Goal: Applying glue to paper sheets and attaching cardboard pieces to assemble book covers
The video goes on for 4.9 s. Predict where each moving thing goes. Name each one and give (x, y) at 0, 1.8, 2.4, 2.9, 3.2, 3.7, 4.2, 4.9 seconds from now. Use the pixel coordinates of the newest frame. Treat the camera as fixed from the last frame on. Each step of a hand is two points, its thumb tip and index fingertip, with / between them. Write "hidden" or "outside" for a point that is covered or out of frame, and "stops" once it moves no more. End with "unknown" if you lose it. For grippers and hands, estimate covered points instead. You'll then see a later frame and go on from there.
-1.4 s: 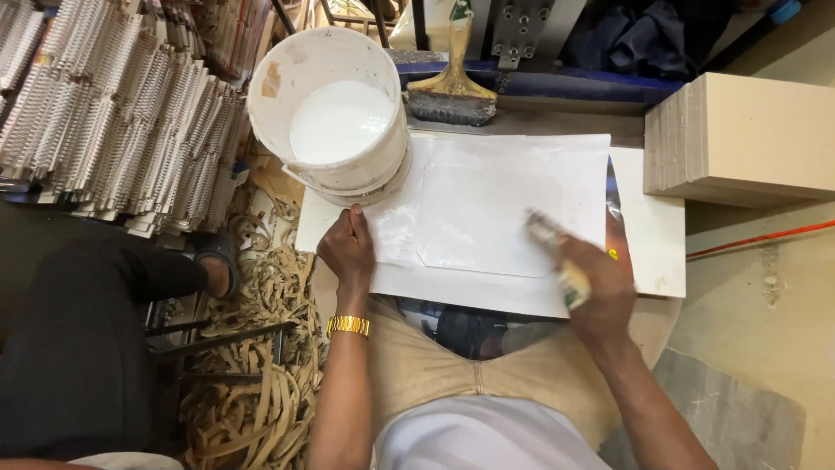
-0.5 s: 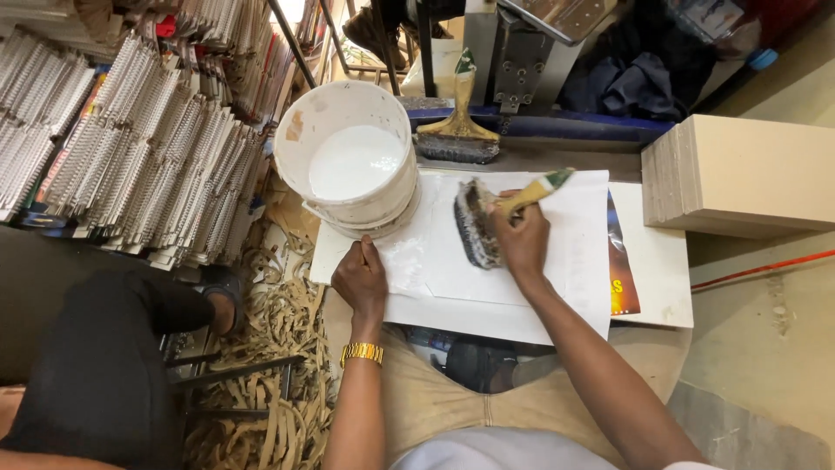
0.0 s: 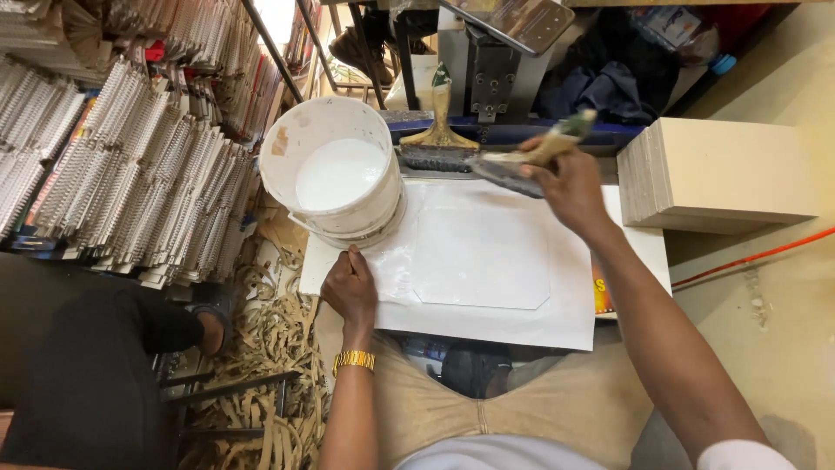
wide glue brush with yellow and green handle: (532, 159) (476, 161) stops
rectangular brown cardboard piece: hidden hidden (499, 321) (507, 313) (527, 264) (484, 260) stops
left hand: (349, 248)/(360, 274) (427, 339)/(470, 353) (436, 334)/(424, 307) (431, 316)/(434, 290) (396, 277)/(403, 262) (415, 277)/(418, 253) stops

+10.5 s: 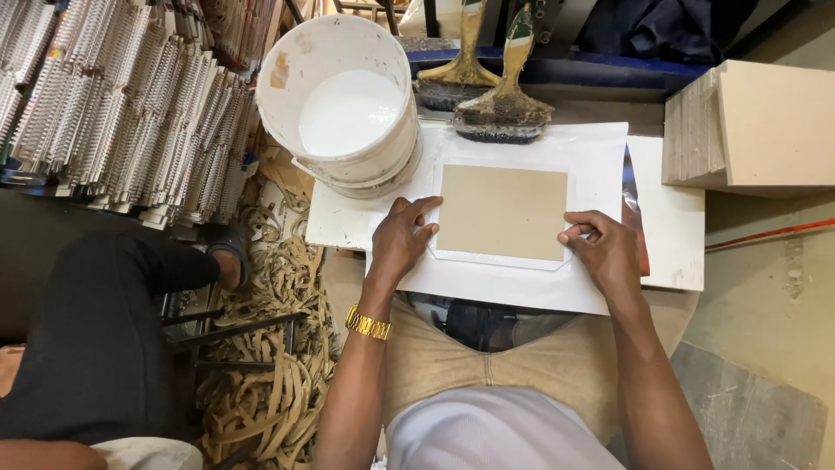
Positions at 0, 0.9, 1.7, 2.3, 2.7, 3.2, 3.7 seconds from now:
left hand: (434, 229)/(439, 204) (486, 237)/(484, 215) (472, 230)/(485, 220) (483, 275)/(488, 241) (470, 259)/(482, 233) (473, 294)/(487, 289) (477, 290)/(488, 278)
right hand: (563, 239)/(568, 219) (512, 237)/(516, 228) (488, 272)/(490, 244) (491, 260)/(491, 246) (488, 261)/(491, 248) (486, 260)/(487, 258) (483, 261)/(485, 256)

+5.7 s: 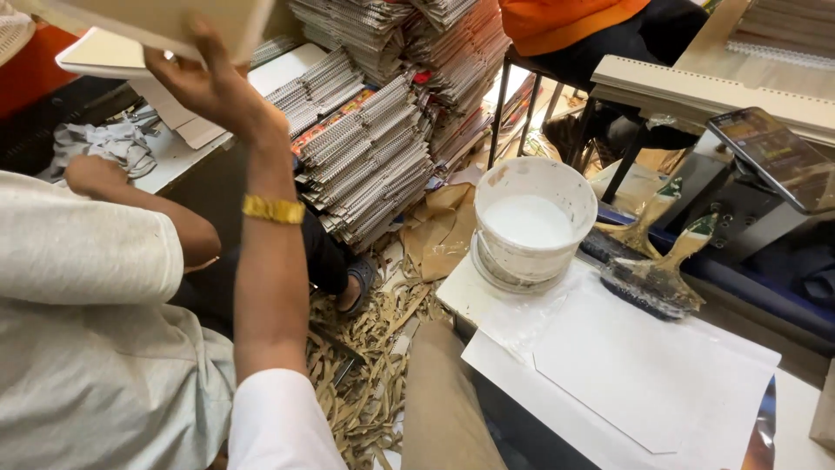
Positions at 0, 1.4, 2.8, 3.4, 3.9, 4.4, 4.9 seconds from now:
left hand: (196, 31)/(156, 28) (287, 90)/(290, 94) (457, 269)/(464, 263) (458, 266)/(464, 272) (452, 263)/(459, 276) (455, 260)/(461, 277) (461, 260)/(437, 258)

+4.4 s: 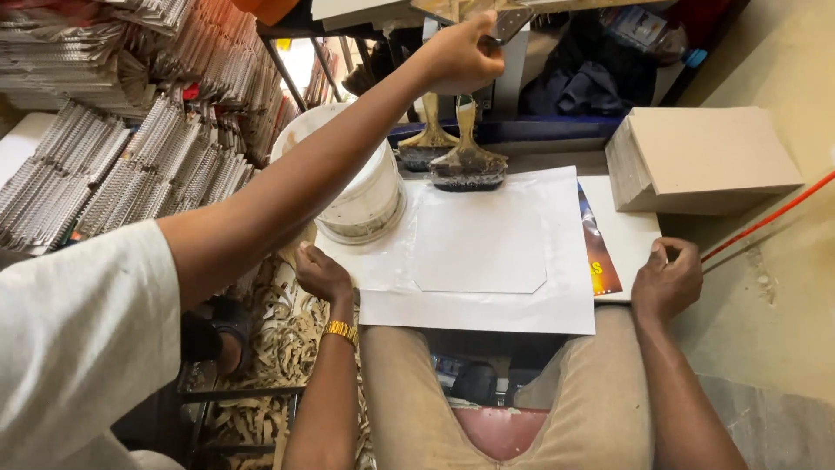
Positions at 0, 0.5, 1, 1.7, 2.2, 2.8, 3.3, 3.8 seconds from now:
wide glue brush with yellow and green handle: (467, 157) (467, 157) (467, 157) (467, 157) (467, 157) (466, 165) (459, 198) (546, 199)
left hand: (303, 247)/(320, 259) (312, 245)/(294, 257) (312, 235)/(325, 255) (306, 241)/(330, 257) (317, 242)/(331, 258) (400, 242)/(394, 247) (391, 237)/(393, 252) (391, 237)/(394, 254)
right hand: (659, 248)/(666, 244) (680, 250)/(676, 256) (656, 242)/(655, 261) (642, 239)/(648, 242) (563, 216)/(568, 208) (455, 176)/(455, 137) (443, 200)/(452, 183) (527, 192)/(548, 189)

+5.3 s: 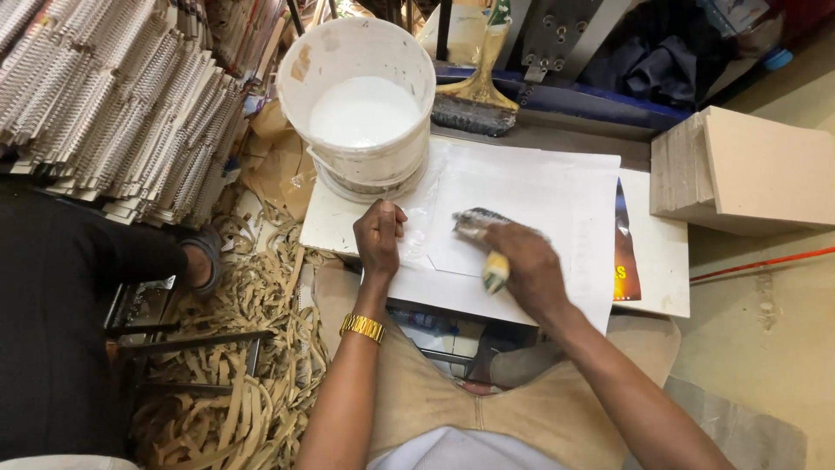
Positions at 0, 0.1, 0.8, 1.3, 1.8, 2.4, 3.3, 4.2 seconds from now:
wide glue brush with yellow and green handle: (492, 243) (461, 287) (487, 233) (481, 186) (488, 160) (631, 194) (509, 317) (457, 306)
left hand: (385, 201)/(405, 224) (375, 200)/(399, 221) (343, 206)/(386, 216) (362, 201)/(393, 221) (368, 201)/(396, 223) (378, 200)/(401, 225) (378, 203)/(401, 228) (345, 203)/(384, 219)
right hand: (490, 251)/(485, 238) (449, 295)/(440, 282) (474, 243)/(481, 211) (471, 178)/(480, 159) (479, 151)/(495, 137) (623, 185)/(646, 179) (504, 322)/(488, 312) (444, 313)/(437, 300)

